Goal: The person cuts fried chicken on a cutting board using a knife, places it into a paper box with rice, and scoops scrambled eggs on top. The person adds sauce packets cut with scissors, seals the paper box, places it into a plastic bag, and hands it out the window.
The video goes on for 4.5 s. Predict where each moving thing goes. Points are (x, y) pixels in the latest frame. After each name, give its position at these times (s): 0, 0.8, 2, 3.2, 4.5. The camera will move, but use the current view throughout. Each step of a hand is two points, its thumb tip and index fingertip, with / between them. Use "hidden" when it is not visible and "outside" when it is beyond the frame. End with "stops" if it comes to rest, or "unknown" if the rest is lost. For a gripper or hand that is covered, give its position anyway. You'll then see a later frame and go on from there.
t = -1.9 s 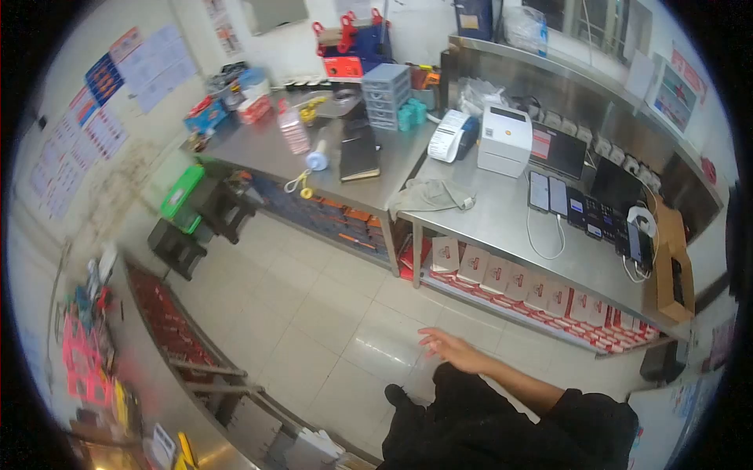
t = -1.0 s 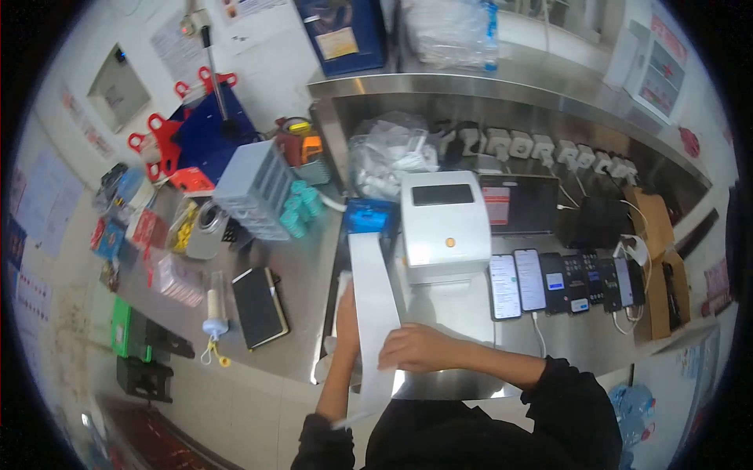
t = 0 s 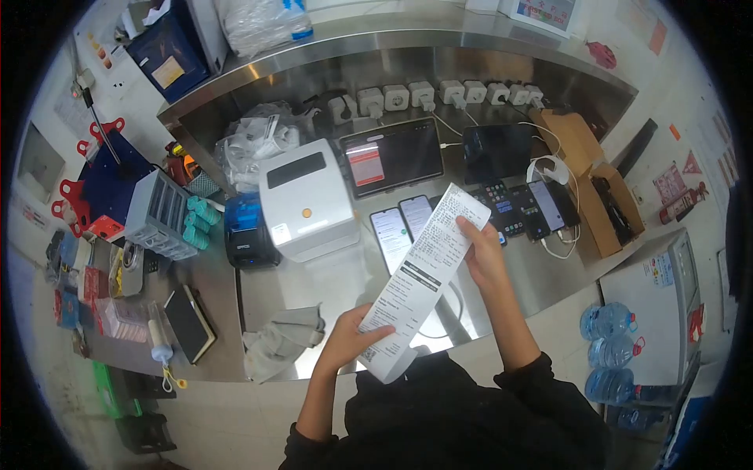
long white printed receipt: (424, 280) (530, 287) (329, 361) (210, 301) hidden
left hand: (391, 329)/(392, 316) (421, 318)/(418, 316) (352, 319)/(358, 318) (312, 304)/(304, 284) outside
right hand: (461, 220)/(456, 211) (487, 290)/(477, 280) (391, 321)/(393, 300) (315, 236)/(301, 219) outside

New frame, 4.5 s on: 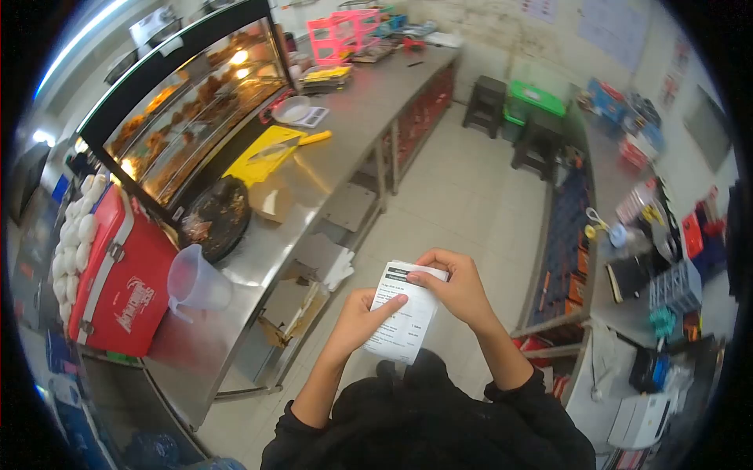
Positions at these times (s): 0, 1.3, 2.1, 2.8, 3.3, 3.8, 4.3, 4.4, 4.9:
long white printed receipt: (404, 311) (216, 69) (197, 40) hidden hidden hidden hidden hidden hidden
clear plastic glove: hidden hidden (252, 121) (257, 123) (265, 142) (275, 123) (301, 101) (309, 102) (317, 92)
left hand: (404, 298)/(408, 304) (211, 72)/(216, 77) (206, 186)/(207, 192) (255, 135)/(251, 133) (256, 153)/(257, 153) (281, 134)/(277, 129) (312, 114)/(308, 110) (312, 109)/(308, 106) (326, 103)/(321, 101)
right hand: (414, 278)/(419, 273) (224, 64)/(212, 59) (195, 34)/(192, 29) (211, 41)/(212, 18) (305, 139)/(301, 135) (285, 143)/(281, 146) (313, 105)/(308, 112) (314, 115)/(309, 124) (328, 91)/(311, 96)

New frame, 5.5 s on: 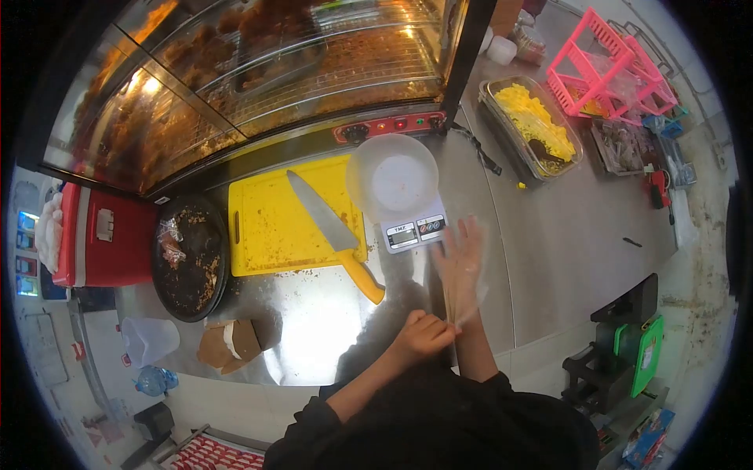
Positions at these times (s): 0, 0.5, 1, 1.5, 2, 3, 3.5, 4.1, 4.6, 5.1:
sliding glass door of the food warmer: (139, 106) (139, 106) (141, 118) (249, 54) (269, 61) stops
small fried chicken pieces: hidden hidden hidden hidden hidden (96, 79) (397, 196) (413, 194) stops
brown paper box with rice: (229, 344) (229, 344) (229, 344) (229, 344) (229, 344) (229, 344) (229, 344) (267, 333) (284, 323) (279, 325)
left hand: (453, 335)/(451, 334) (242, 307)/(236, 296) (119, 130)/(109, 113) (220, 128)/(214, 103) (135, 263)/(136, 243) (124, 369)/(124, 365) (199, 367)/(200, 356) (243, 354)/(244, 343) (259, 344)/(258, 333) (254, 350)/(255, 336)
right hand: (479, 237)/(461, 218) (423, 229)/(444, 209) (462, 289)/(500, 287) (73, 201)/(59, 185) (116, 44)/(123, 31) (101, 89)/(103, 79) (380, 192)/(386, 190) (414, 180)/(411, 165) (454, 168)/(450, 161) (424, 203)/(423, 202)

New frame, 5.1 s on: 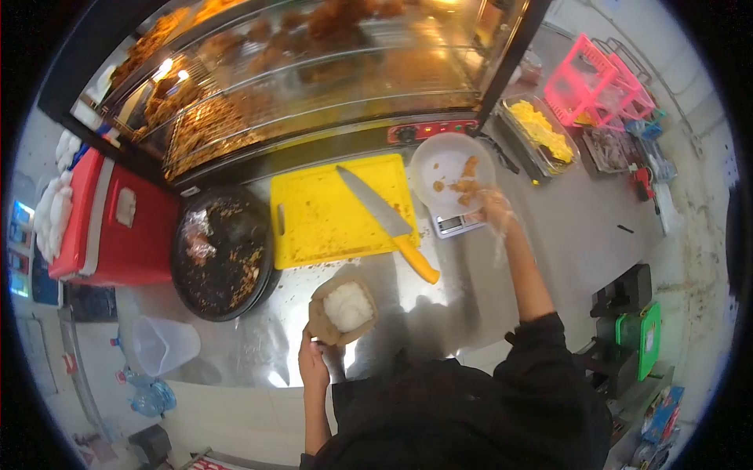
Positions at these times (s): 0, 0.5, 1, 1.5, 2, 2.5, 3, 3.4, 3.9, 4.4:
yellow-handled knife: (391, 223) (391, 223) (391, 223) (391, 223) (395, 220) (402, 214) (402, 214) (396, 207) (369, 220) (375, 219)
small fried chicken pieces: (462, 183) (343, 309) (343, 217) (355, 206) stops
translucent round plastic bowl: (452, 173) (357, 287) (335, 201) (459, 170) stops
brown paper box with rice: (342, 309) (335, 324) stops
left hand: (315, 338)/(311, 325) (355, 334)/(320, 302) (350, 352)/(310, 313) (284, 352)/(262, 317) (250, 283)/(252, 252) (347, 165)/(349, 146) (354, 170)/(358, 159) (343, 164)/(348, 152) (330, 172)/(334, 160) (331, 173)/(333, 161)
right hand: (473, 190)/(468, 191) (397, 301)/(395, 264) (369, 223)/(360, 198) (474, 195)/(476, 195) (410, 246)/(410, 226) (406, 223)/(417, 223) (399, 214)/(413, 214) (402, 213)/(404, 208) (374, 225)/(382, 221) (378, 226)/(385, 223)

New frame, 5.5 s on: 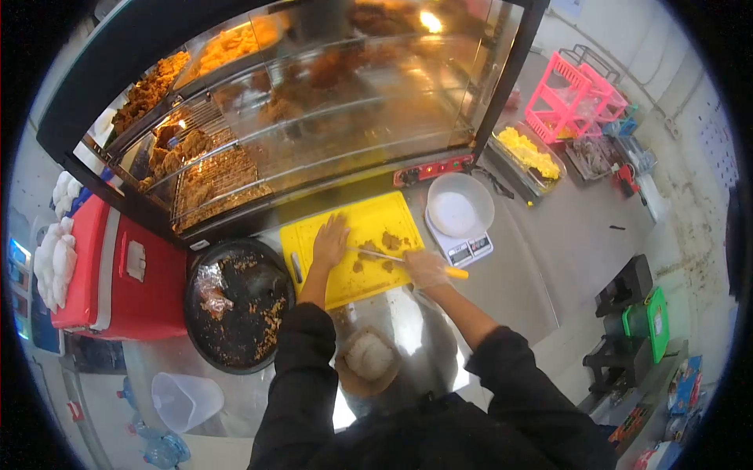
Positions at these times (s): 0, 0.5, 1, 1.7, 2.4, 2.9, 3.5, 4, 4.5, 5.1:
yellow-handled knife: (398, 260) (397, 255) (384, 271) (345, 273) (335, 285) stops
small fried chicken pieces: (379, 250) (379, 250) (379, 250) (379, 250) (370, 245) (381, 249) (344, 256) (380, 239) (360, 366) (381, 362)
brown paper box with rice: (368, 361) (368, 361) (368, 361) (368, 361) (368, 361) (368, 361) (368, 361) (368, 361) (370, 355) (393, 355)
left hand: (347, 232)/(342, 218) (344, 232)/(336, 219) (333, 239)/(324, 224) (290, 345)/(285, 330) (301, 405)/(294, 397) (303, 400)/(297, 394) (311, 402)/(305, 396) (355, 389)/(327, 373) (391, 383)/(332, 359) (374, 394)/(327, 353)
right hand: (399, 263)/(412, 263) (392, 264)/(407, 262) (385, 275)/(395, 273) (364, 297)/(364, 283) (366, 244)/(368, 240) (384, 244)/(384, 240) (332, 275)/(332, 260) (369, 251)/(365, 247) (355, 365)/(362, 358) (448, 229)/(431, 198)

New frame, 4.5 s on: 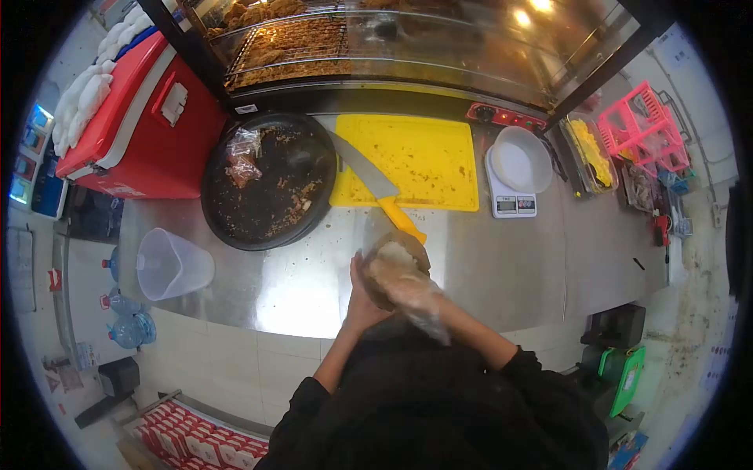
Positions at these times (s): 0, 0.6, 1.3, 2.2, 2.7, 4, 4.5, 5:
short white order slip: hidden hidden hidden hidden hidden (345, 257) (411, 252) (547, 253)
yellow-handled knife: (378, 186) (378, 186) (378, 186) (422, 172) (469, 198) stops
clear plastic glove: hidden hidden (293, 162) (408, 162) (394, 168) stops
sliding glass door of the food warmer: (435, 45) (435, 45) (435, 45) (435, 45) (444, 24) outside outside outside
small fried chicken pieces: (381, 273) (410, 272) (410, 272) (410, 272) hidden hidden (442, 277) (576, 269)
brown paper box with rice: (394, 266) (425, 268) (425, 268) (425, 268) (425, 268) hidden (465, 273) (590, 268)
black serving scoop: hidden hidden hidden hidden hidden hidden (634, 202) (619, 181)
left hand: (403, 304)/(354, 256) (403, 298)/(359, 241) (318, 145)/(305, 137) (412, 197)/(403, 177) unknown
right hand: (379, 268)/(384, 266) (540, 150)/(522, 124) (393, 237)/(379, 217) (450, 215)/(457, 197) (300, 45)/(311, 32) (238, 23)/outside (581, 323)/(576, 315) (607, 188)/(605, 179)

